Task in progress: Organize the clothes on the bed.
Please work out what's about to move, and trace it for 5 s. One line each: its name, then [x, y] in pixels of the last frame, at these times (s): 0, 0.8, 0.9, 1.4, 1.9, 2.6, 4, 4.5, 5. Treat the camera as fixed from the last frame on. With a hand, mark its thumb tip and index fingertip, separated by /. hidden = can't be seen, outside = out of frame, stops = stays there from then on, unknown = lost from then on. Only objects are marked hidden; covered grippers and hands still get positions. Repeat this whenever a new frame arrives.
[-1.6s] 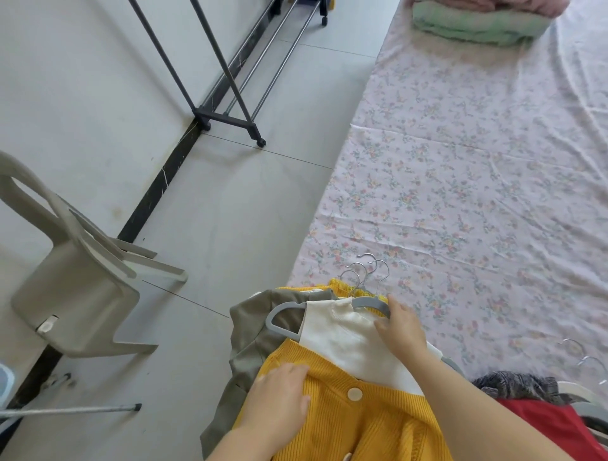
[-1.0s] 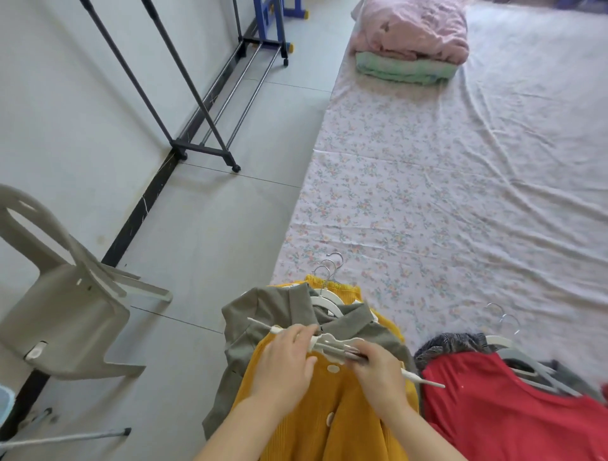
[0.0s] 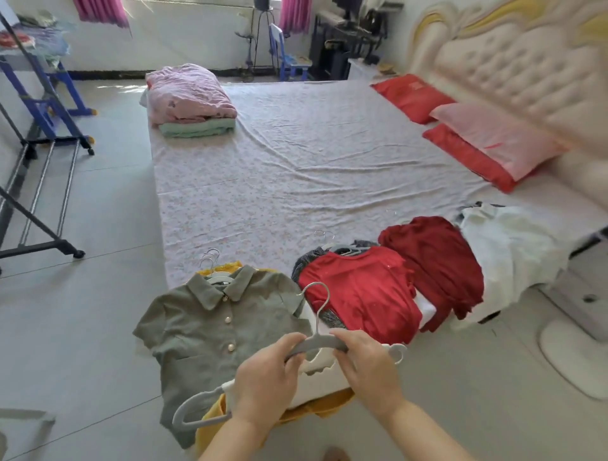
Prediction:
yellow buttoned cardigan with white top on hanger: [309, 394] [544, 431] [562, 423] [542, 308] [499, 249] [444, 248] [401, 249] stops
left hand: [299, 359]/[305, 340] [567, 373]/[576, 356] [584, 358]/[593, 343] [563, 254]/[568, 243] [504, 190]/[501, 184] [439, 210]/[425, 203] [369, 364]/[346, 362] [258, 333]/[238, 329] [201, 304]/[192, 295]
right hand: [337, 355]/[330, 332] outside outside [596, 258]/[592, 238] [525, 192]/[518, 179] [441, 204]/[431, 199] [382, 318]/[363, 315] [290, 298]/[276, 295] [241, 278]/[236, 274]

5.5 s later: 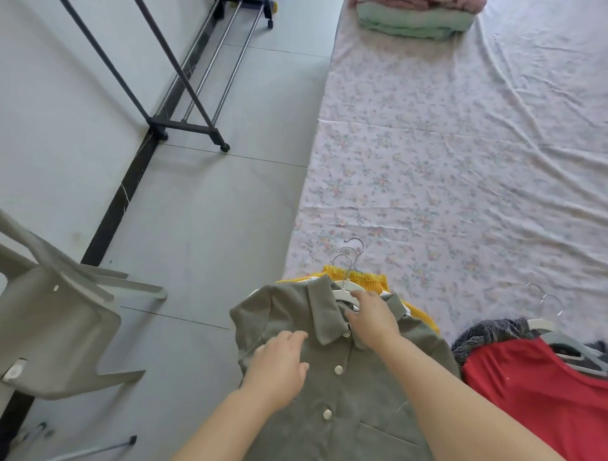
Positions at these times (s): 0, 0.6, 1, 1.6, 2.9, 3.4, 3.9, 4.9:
olive button-up shirt on hanger: [342, 390] [339, 390] [337, 427] outside outside [550, 451] [543, 394] [543, 394]
white shirt with black lettering on hanger: [394, 304] [394, 304] [394, 304] [394, 304] [394, 304] [394, 304] [394, 304] [343, 377]
left hand: [307, 352]/[307, 322] [325, 330]/[324, 303] [362, 387]/[366, 337] outside outside outside [607, 428]/[573, 384] [327, 360]/[323, 330]
right hand: [349, 307]/[351, 289] [359, 310]/[354, 303] [391, 394]/[385, 380] outside outside outside outside [366, 317]/[363, 298]

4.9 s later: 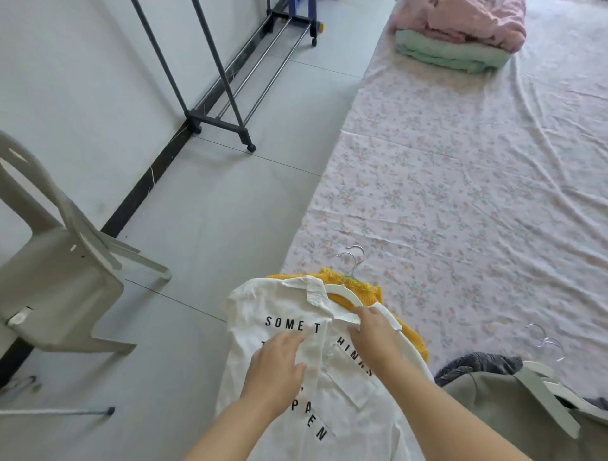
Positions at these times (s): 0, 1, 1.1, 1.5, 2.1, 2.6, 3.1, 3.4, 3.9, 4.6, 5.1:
white shirt with black lettering on hanger: [318, 375] [336, 443] outside outside hidden hidden hidden hidden hidden outside outside
left hand: [304, 352]/[306, 324] [342, 390]/[347, 345] [354, 453]/[370, 402] outside unknown
right hand: [352, 321]/[352, 302] [372, 423]/[374, 413] outside outside unknown

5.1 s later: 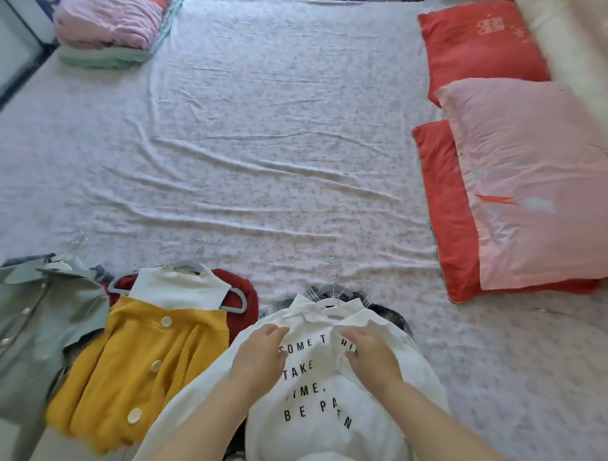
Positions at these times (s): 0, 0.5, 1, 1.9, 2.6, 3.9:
white shirt with black lettering on hanger: [318, 385] [374, 379] stops
yellow ribbed sweater on hanger: [45, 255] [45, 255] [45, 255] [45, 255] [45, 255] [19, 319]
left hand: [286, 343]/[289, 318] [214, 367]/[208, 340] outside outside outside outside
right hand: [350, 349]/[337, 328] [281, 359]/[271, 331] outside/[82, 435] outside outside outside

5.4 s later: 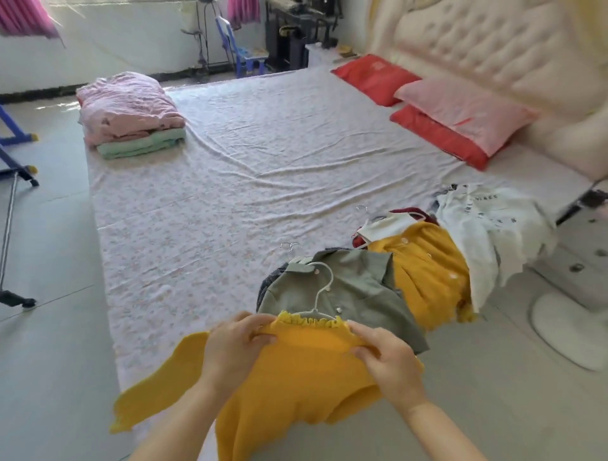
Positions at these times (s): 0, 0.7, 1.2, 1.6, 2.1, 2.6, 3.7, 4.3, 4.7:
yellow ribbed sweater on hanger: [304, 375] [486, 359] [504, 296] [495, 273] [476, 253] [439, 251] [397, 240] stops
left hand: [274, 330]/[276, 316] [519, 327]/[528, 322] [526, 253]/[532, 247] [540, 234]/[557, 223] [524, 198]/[528, 193] [448, 185]/[448, 183] [422, 210]/[406, 206] [385, 246]/[369, 242] [316, 268]/[302, 262]
right hand: [350, 350]/[345, 324] outside [600, 252]/[600, 246] [578, 220]/[586, 212] [542, 183]/[554, 175] [479, 171]/[481, 166] [439, 200]/[429, 198] [405, 225]/[398, 223] [346, 241]/[341, 239]

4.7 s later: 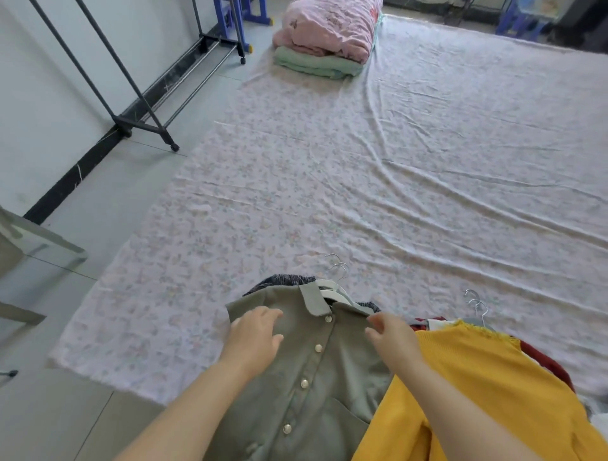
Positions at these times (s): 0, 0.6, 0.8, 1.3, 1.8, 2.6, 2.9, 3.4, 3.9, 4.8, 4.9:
olive button-up shirt on hanger: [304, 380] [304, 380] [304, 380] [312, 342] [312, 337] [303, 358] [290, 374] outside hidden outside outside
bunch of red and dark gray tops on hangers: [283, 281] [283, 281] [283, 281] [291, 281] [298, 281] [298, 298] [295, 300] [205, 333] outside outside outside
left hand: [282, 327]/[282, 303] [290, 305]/[289, 287] [292, 306]/[292, 289] [289, 298]/[288, 282] [289, 285]/[286, 266] [277, 308]/[288, 287] [263, 319]/[281, 299] [158, 368]/[181, 330] outside outside outside
right hand: [368, 328]/[368, 317] [338, 275]/[349, 273] [338, 274]/[341, 272] [333, 272]/[334, 262] [335, 260]/[331, 255] [339, 271]/[336, 268] [346, 273]/[345, 268] [268, 286]/[261, 284] unknown

